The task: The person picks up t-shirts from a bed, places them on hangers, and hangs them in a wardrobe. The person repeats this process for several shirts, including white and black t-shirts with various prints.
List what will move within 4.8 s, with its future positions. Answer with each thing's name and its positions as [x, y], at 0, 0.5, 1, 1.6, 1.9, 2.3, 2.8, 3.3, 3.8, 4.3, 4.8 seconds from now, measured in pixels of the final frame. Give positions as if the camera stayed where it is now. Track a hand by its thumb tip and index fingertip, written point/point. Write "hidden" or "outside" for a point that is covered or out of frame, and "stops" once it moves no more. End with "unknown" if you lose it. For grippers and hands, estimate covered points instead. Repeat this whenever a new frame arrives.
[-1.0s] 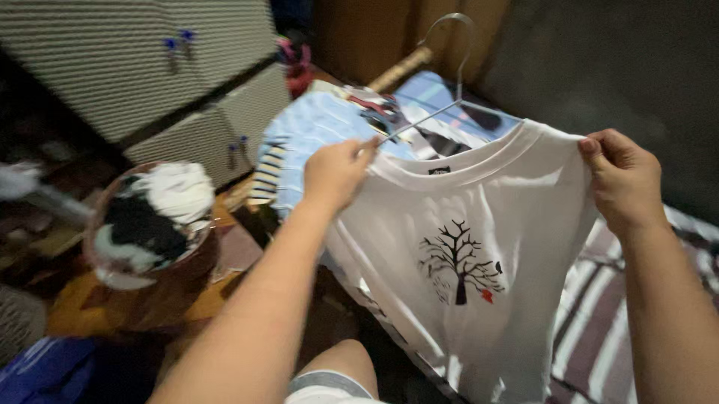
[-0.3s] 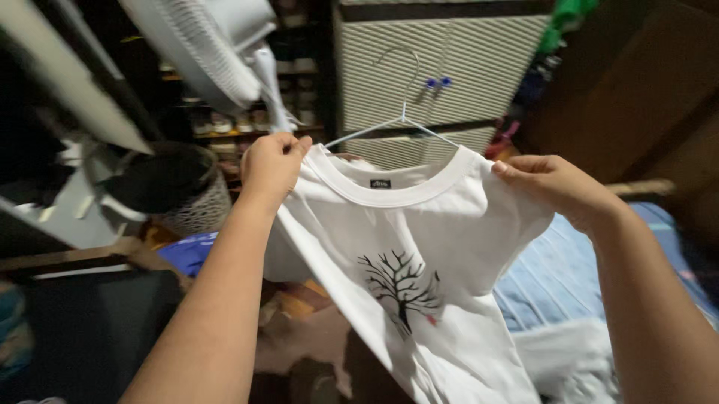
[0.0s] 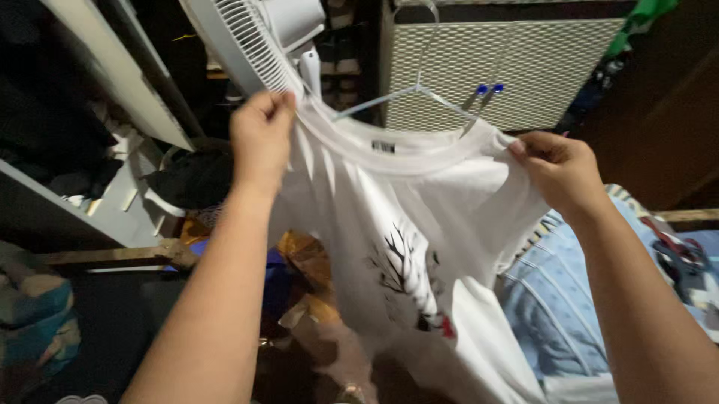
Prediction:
white tree-print t-shirt on a wire hanger: [407, 264] [378, 164] [396, 131] [325, 132] [284, 108] [193, 79] [145, 61] [41, 18] outside outside outside
left hand: [294, 93]/[295, 108] [309, 113]/[305, 119] [299, 81]/[294, 80] [213, 67]/[205, 70] [162, 62]/[154, 67] [54, 31]/[55, 34] outside outside outside outside outside
right hand: [512, 147]/[509, 148] [468, 112]/[465, 114] [456, 59]/[449, 65] [344, 32]/[347, 44] [303, 10]/[307, 21] [236, 2]/[239, 17] outside outside outside outside outside

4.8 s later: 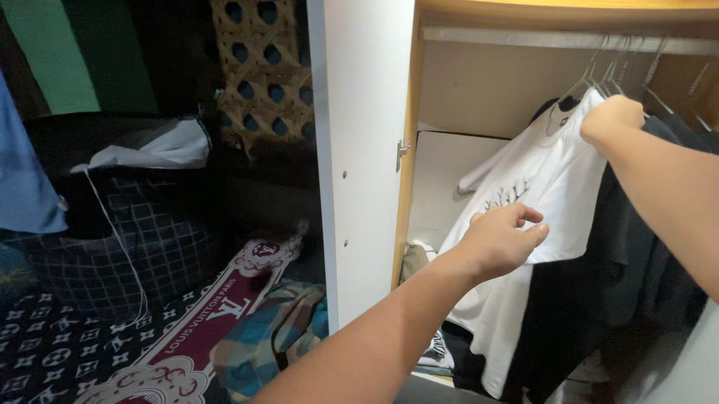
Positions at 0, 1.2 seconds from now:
white tree-print t-shirt on a wire hanger: [528, 213] [479, 225]
left hand: [544, 232]/[537, 221] [509, 314]/[521, 321]
right hand: [579, 117]/[592, 119] [561, 329]/[558, 333]

